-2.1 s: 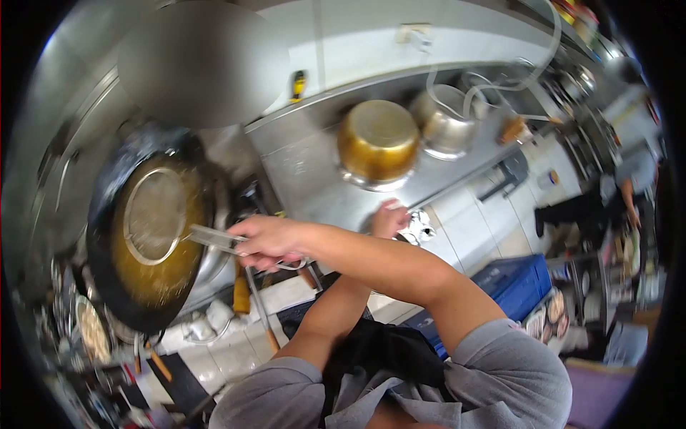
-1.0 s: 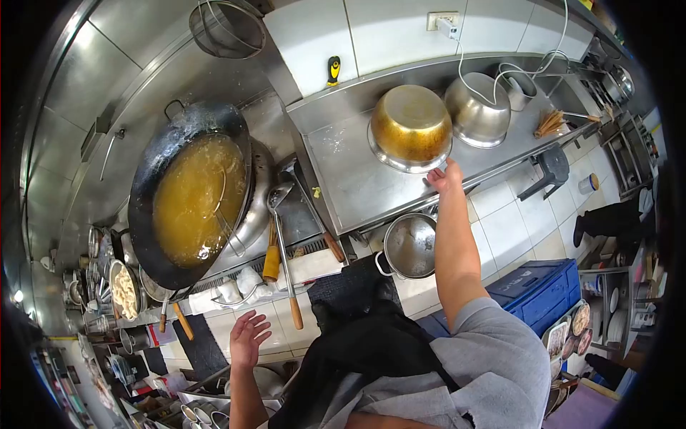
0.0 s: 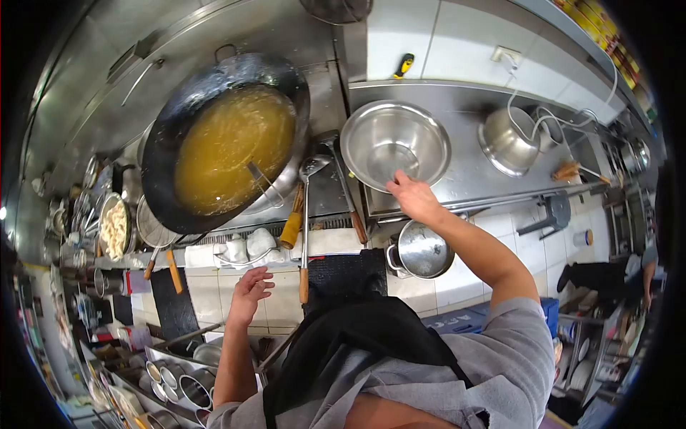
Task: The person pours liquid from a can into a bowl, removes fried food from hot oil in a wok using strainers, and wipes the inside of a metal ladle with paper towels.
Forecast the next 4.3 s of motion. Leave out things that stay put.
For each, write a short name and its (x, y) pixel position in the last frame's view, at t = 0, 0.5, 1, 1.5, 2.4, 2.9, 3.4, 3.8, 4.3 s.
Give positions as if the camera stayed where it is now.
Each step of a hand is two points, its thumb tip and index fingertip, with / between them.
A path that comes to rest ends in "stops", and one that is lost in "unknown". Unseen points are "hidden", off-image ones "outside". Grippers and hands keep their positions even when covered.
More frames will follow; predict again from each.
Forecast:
left hand: (263, 283)/(264, 269) (265, 281)/(271, 267) (354, 292)/(370, 286) (415, 309)/(427, 302) (484, 254)/(493, 252) (526, 246)/(527, 245) (545, 204)/(536, 204) (546, 195)/(544, 196) (581, 240)/(579, 238)
right hand: (403, 191)/(397, 186) (411, 235)/(416, 219) (399, 354)/(406, 348) (399, 364)/(403, 359) (472, 347)/(473, 344) (548, 317)/(545, 314) (547, 306)/(543, 308) (552, 310)/(549, 310) (566, 306)/(563, 305)

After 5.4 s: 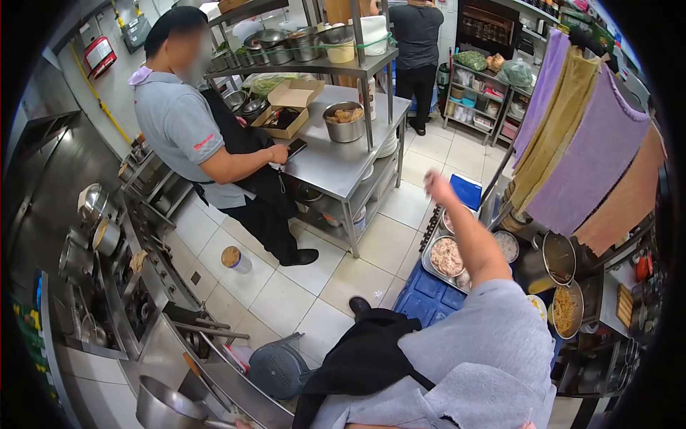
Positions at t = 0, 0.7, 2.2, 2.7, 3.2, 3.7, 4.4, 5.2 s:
large deep metal ladle: (169, 408) (159, 272) (169, 279) (163, 285) (182, 344) (185, 358) (185, 336) (191, 337)
white paper towel: hidden hidden (394, 12) (282, 158) (231, 271) (210, 310) (191, 351) (204, 398)
left hand: (234, 422)/outside (216, 288)/(218, 289) (218, 288)/(214, 289) (218, 302)/(212, 301) (241, 359)/(234, 357) (245, 377)/(239, 374) (249, 366)/(240, 361) (252, 372)/(246, 365)
right hand: (428, 186)/(426, 180) (373, 21)/(371, 14) (397, 13)/(401, 10) (284, 131)/(269, 109) (235, 298)/(199, 289) (266, 349)/(231, 368) (250, 404)/(239, 417) (237, 395)/(235, 413)

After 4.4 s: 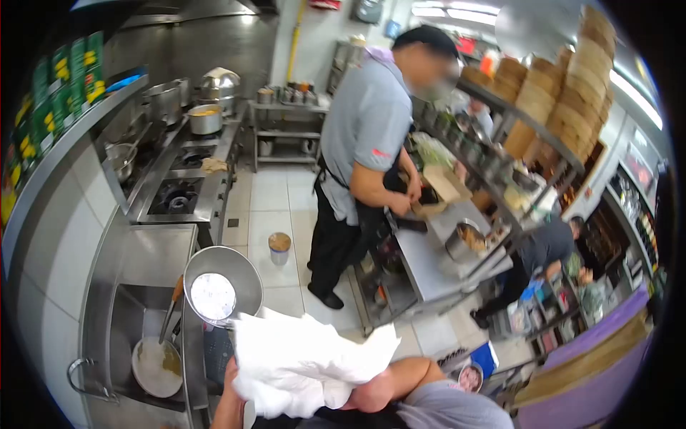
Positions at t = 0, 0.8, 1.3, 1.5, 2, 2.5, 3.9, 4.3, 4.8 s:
large deep metal ladle: (222, 285) (227, 291) (229, 290) (221, 292) (237, 281) (244, 290) (296, 264) (295, 257) (320, 233)
white paper towel: (305, 363) (286, 416) (295, 421) outside hidden hidden (324, 316) (320, 311) (338, 295)
left hand: (258, 364)/(251, 351) (254, 369)/(250, 357) (256, 367)/(251, 355) (252, 367)/(248, 356) (263, 359)/(261, 352) (263, 361)/(258, 348) (321, 325)/(321, 315) (317, 311)/(317, 306) (335, 291)/(335, 289)
right hand: outside outside outside outside (348, 402)/(339, 393) outside (326, 327)/(319, 313) (468, 266)/(461, 257) (552, 194)/(554, 187)

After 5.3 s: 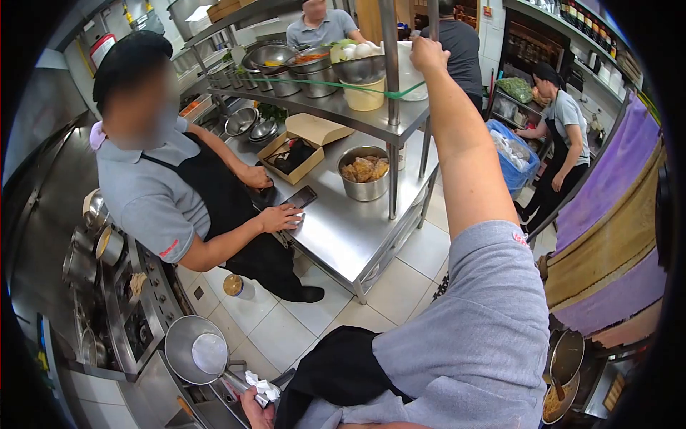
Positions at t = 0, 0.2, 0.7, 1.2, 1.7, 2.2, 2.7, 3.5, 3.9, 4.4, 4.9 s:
large deep metal ladle: (198, 350) (204, 355) (213, 360) (232, 353) (239, 365) (235, 378) (221, 381) (211, 397) (202, 391) (207, 386) (216, 379)
white paper towel: (263, 389) (268, 396) (273, 407) (275, 413) (272, 428) outside outside outside outside outside outside
white paper towel: hidden (408, 55) (431, 69) (237, 340) (247, 367) (229, 357) (207, 373) (208, 372) (184, 368) (216, 382) (207, 401)
left hand: (251, 388)/(255, 384) (256, 395)/(260, 393) (265, 407)/(265, 400) (267, 411)/(267, 400) (267, 427)/(265, 417) outside/(261, 428) outside outside outside outside outside/(253, 426)
right hand: (418, 51)/(416, 47) (418, 45)/(416, 43) (441, 79)/(453, 64) (253, 340)/(235, 336) (254, 377)/(249, 370) (242, 379)/(238, 376) (208, 373)/(195, 366) (222, 376)/(217, 372) (198, 381)/(192, 376) (230, 394)/(226, 389) (208, 404)/(202, 399)

